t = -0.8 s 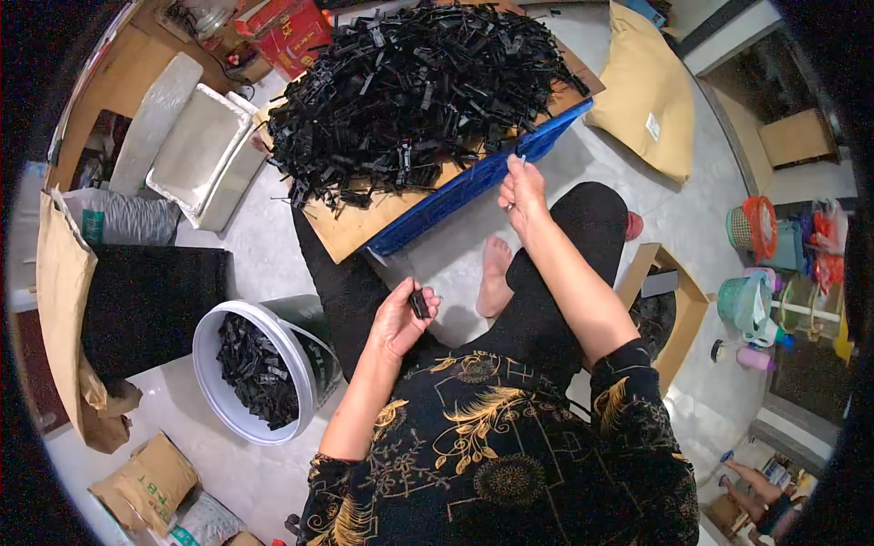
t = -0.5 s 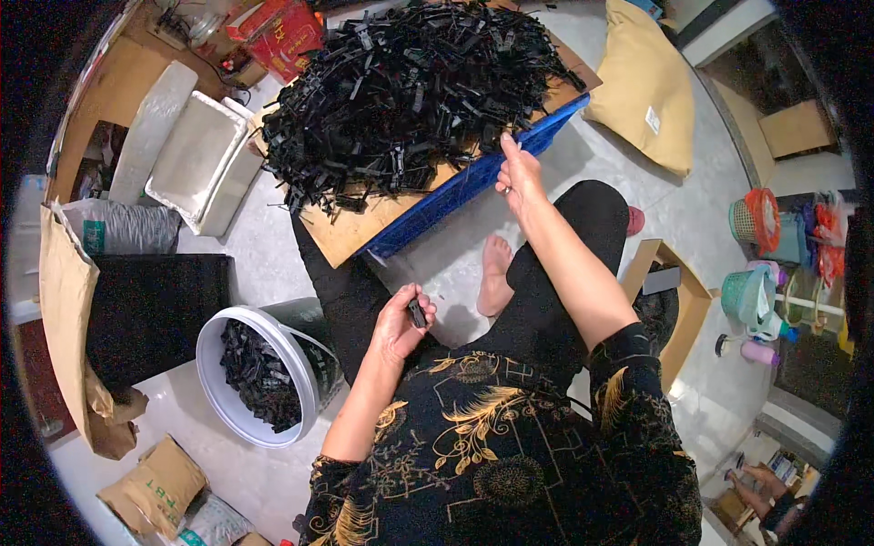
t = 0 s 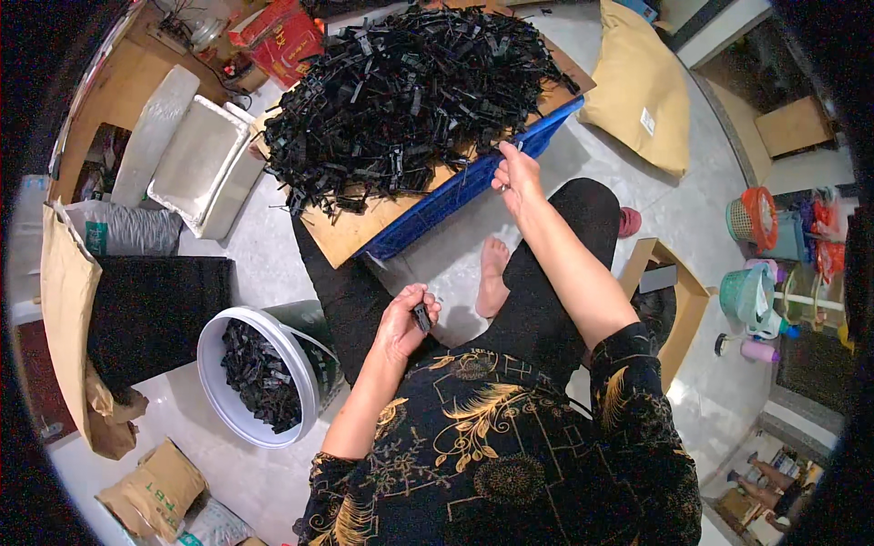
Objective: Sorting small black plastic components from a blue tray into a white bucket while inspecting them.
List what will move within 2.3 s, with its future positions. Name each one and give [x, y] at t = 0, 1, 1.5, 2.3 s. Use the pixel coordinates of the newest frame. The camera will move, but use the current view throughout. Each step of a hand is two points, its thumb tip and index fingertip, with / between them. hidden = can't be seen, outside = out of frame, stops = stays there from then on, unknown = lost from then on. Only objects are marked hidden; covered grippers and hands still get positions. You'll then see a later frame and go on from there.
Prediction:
black plastic component with thin stems: [494, 145] [472, 193] [437, 276] [423, 307]
left hand: [418, 287]/[423, 288] [416, 278]/[415, 276] [433, 303]/[415, 261] [433, 311]/[421, 292]
right hand: [502, 142]/[510, 157] [481, 193]/[492, 210] [450, 271]/[463, 285] [432, 303]/[433, 312]

